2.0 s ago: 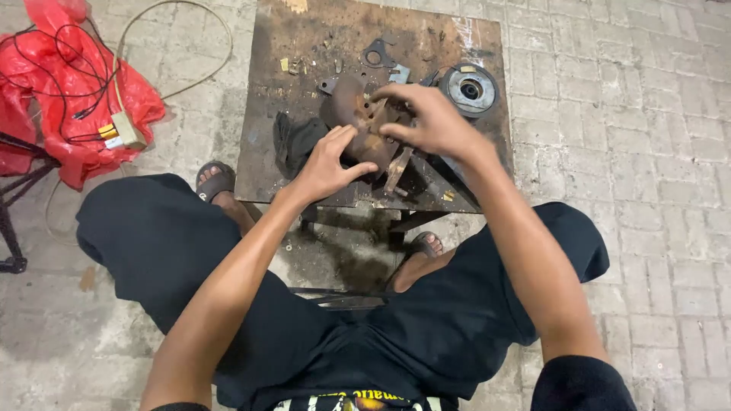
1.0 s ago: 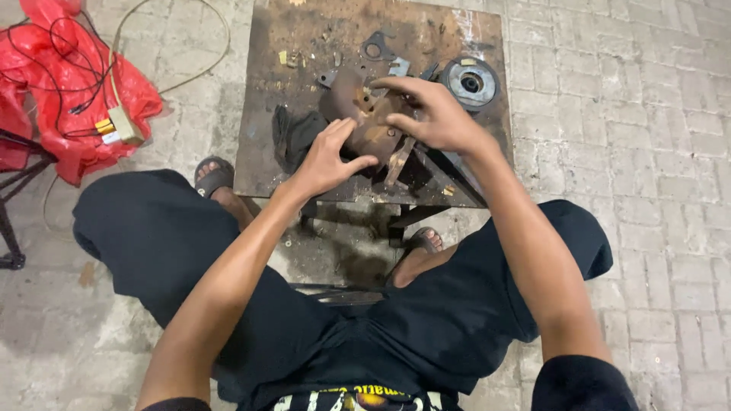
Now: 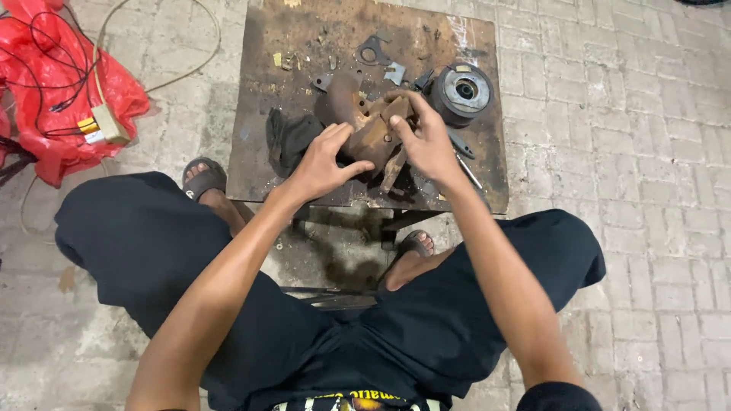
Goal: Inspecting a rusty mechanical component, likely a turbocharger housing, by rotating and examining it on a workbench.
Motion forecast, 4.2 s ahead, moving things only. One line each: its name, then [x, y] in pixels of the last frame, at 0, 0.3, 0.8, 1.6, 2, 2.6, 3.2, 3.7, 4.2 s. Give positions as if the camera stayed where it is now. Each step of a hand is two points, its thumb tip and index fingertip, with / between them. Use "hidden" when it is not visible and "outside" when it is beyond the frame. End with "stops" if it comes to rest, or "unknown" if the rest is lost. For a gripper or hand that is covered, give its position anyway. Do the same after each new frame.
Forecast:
brown sandpaper piece: [395, 110] [394, 111] [394, 109] [394, 117] [394, 118] [407, 105] [393, 112] [377, 115] [387, 107]
left hand: [377, 163]/[357, 143] [375, 163]/[357, 143] [370, 168]/[357, 135] [376, 167]/[362, 137] [374, 170]/[360, 137] [375, 165]/[360, 137] [373, 164]/[364, 128] [373, 163]/[355, 146] [373, 164]/[360, 140]
right hand: [389, 117]/[388, 92] [388, 115]/[391, 88] [384, 114]/[392, 84] [380, 126]/[389, 89] [384, 124]/[390, 92] [409, 104]/[410, 99] [387, 116]/[399, 94] [370, 131]/[370, 108] [385, 121]/[387, 116]

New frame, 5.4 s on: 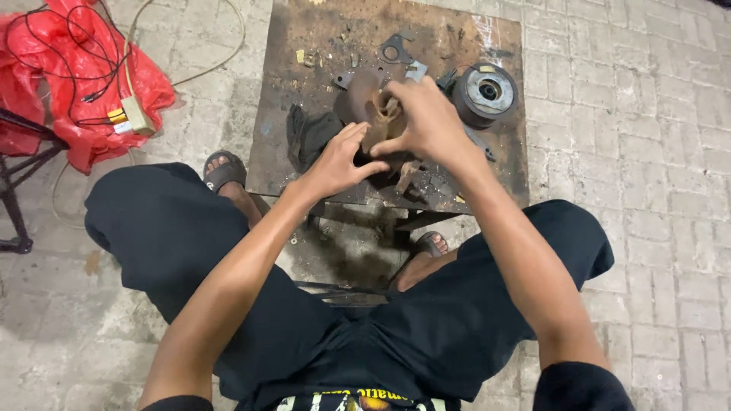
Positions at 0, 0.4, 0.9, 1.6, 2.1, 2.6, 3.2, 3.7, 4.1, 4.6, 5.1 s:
brown sandpaper piece: [383, 128] [392, 123] [388, 123] [387, 128] [388, 133] [390, 129] [387, 131] [393, 118] [398, 119] stops
left hand: [387, 167]/[375, 128] [390, 166]/[380, 135] [394, 164]/[379, 134] [383, 156]/[380, 136] [386, 120]/[370, 154] [390, 135]/[379, 138] [397, 158]/[376, 146] [391, 159]/[386, 128] [393, 160]/[377, 134] stops
right hand: [371, 156]/[390, 114] [381, 144]/[385, 92] [380, 146]/[380, 107] [389, 138]/[388, 114] [386, 134]/[381, 113] [391, 139]/[388, 118] [378, 145]/[384, 123] [388, 133]/[390, 96] [388, 130]/[394, 106] [395, 127]/[398, 107] [395, 126]/[401, 107]

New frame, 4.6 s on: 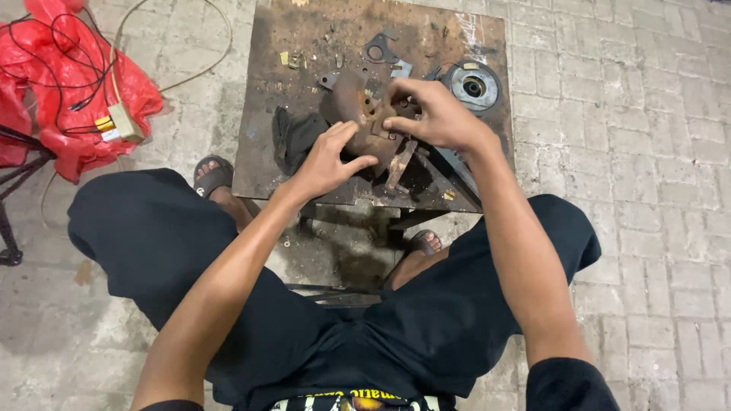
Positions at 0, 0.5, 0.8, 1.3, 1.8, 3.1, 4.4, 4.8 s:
rusty exhaust manifold: [367, 124] [363, 126] [362, 125] [366, 126] [366, 126] [383, 127] [394, 123] [396, 124]
black rag: [296, 137] [296, 137] [296, 137] [296, 137] [296, 137] [317, 129] [367, 133] [374, 129]
brown sandpaper piece: [387, 119] [385, 114] [375, 123] [389, 112] [389, 112] [494, 109] [443, 121] [446, 119]
left hand: [378, 159]/[364, 134] [376, 159]/[361, 137] [378, 159]/[368, 133] [375, 161]/[363, 122] [376, 161]/[362, 122] [306, 128]/[292, 119] [378, 135]/[372, 116] [377, 141]/[380, 113]
right hand: [379, 126]/[383, 107] [379, 126]/[384, 106] [372, 136]/[375, 106] [391, 118]/[371, 79] [390, 121]/[375, 84] [480, 112]/[488, 104] [428, 131]/[436, 115] [429, 128]/[436, 114]

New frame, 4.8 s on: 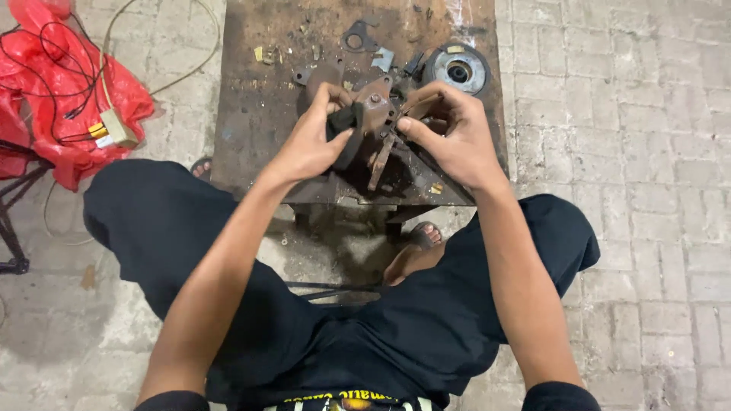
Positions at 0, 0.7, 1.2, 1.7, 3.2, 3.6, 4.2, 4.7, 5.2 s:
rusty exhaust manifold: [361, 118] [367, 116] [360, 120] [369, 116] [374, 125] [378, 120] [365, 124] [362, 120] [368, 117]
black rag: [345, 123] [356, 117] [336, 129] [357, 122] [343, 126] [356, 112] [348, 129] [357, 135] [370, 129]
left hand: [352, 135]/[351, 105] [364, 109]/[348, 99] [341, 140]/[348, 114] [365, 118]/[364, 105] [355, 125]/[354, 107] [364, 102]/[351, 131] [362, 129]/[362, 110] [354, 134]/[349, 110] [364, 116]/[363, 109]
right hand: [397, 120]/[405, 104] [397, 122]/[405, 105] [395, 120]/[404, 104] [399, 121]/[405, 106] [395, 90]/[401, 89] [394, 93]/[399, 93] [405, 92]/[406, 95] [404, 97]/[406, 102] [404, 99]/[408, 107]

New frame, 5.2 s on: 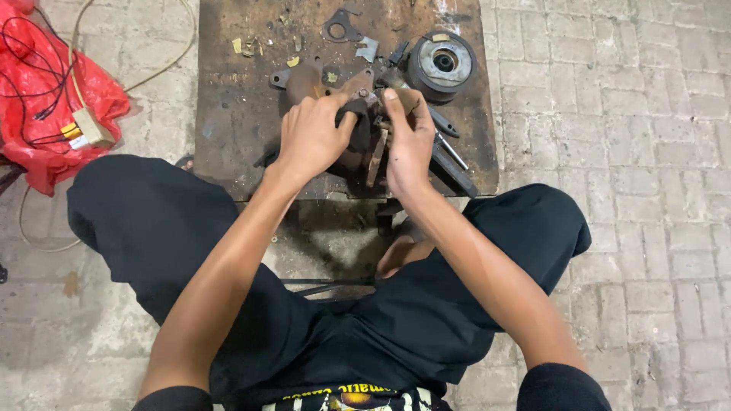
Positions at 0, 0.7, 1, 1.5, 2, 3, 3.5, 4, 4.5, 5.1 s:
rusty exhaust manifold: [352, 112] [299, 115] stops
black rag: [355, 123] [278, 122] [275, 119] [294, 145] [283, 136] [283, 127] [264, 123] [244, 120] [279, 127] [280, 122]
brown sandpaper piece: [401, 103] [399, 97] [398, 85] [289, 110] [281, 104] [294, 110] [289, 115] [294, 114] [292, 115] [288, 127]
left hand: [348, 110]/[347, 103] [267, 101]/[277, 101] [266, 105]/[245, 83] [306, 129]/[311, 109] [287, 112]/[297, 116] [284, 109]/[268, 115] [245, 121]/[239, 129] [251, 108]/[271, 122] [298, 123]/[295, 99] [273, 107]/[292, 129]
right hand: [389, 91]/[393, 99] [419, 78]/[389, 95] [421, 78]/[373, 80] [294, 116]/[270, 67] [296, 119]/[292, 115] [308, 118]/[299, 127] [307, 117]/[294, 126] [314, 117]/[304, 125] [306, 124]/[295, 136] [288, 139]/[293, 160]

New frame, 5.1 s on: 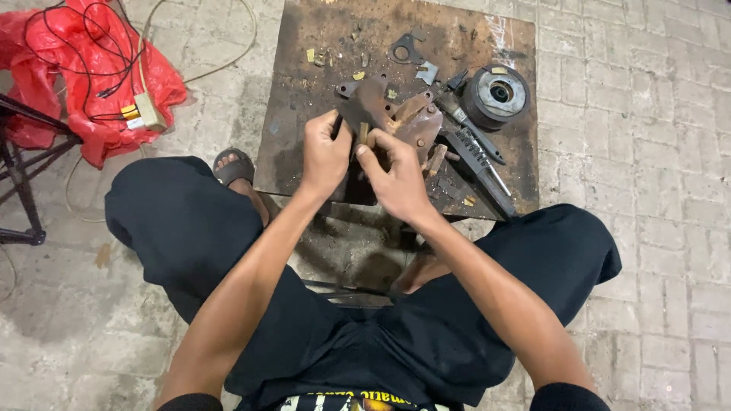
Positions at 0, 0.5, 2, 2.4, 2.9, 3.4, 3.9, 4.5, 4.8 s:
black rag: [351, 128] [348, 127] [349, 129] [353, 146] [357, 140] [358, 135] [353, 129] [356, 131] [363, 134]
brown sandpaper piece: [363, 134] [362, 137] [376, 119] [368, 135] [377, 128] [381, 121] [389, 128] [388, 126] [394, 131]
left hand: [348, 114]/[360, 136] [348, 119]/[362, 139] [355, 130]/[364, 122] [346, 126]/[358, 150] [357, 131]/[370, 153] [373, 135]/[375, 141] [359, 141]/[355, 128] [358, 139]/[372, 125] [353, 133]/[372, 126]
right hand: [361, 144]/[363, 163] [362, 145]/[359, 163] [384, 134]/[380, 154] [365, 148]/[358, 162] [369, 136]/[362, 157] [389, 136]/[388, 158] [392, 137]/[397, 164] [403, 130]/[399, 158] [405, 119]/[386, 127]

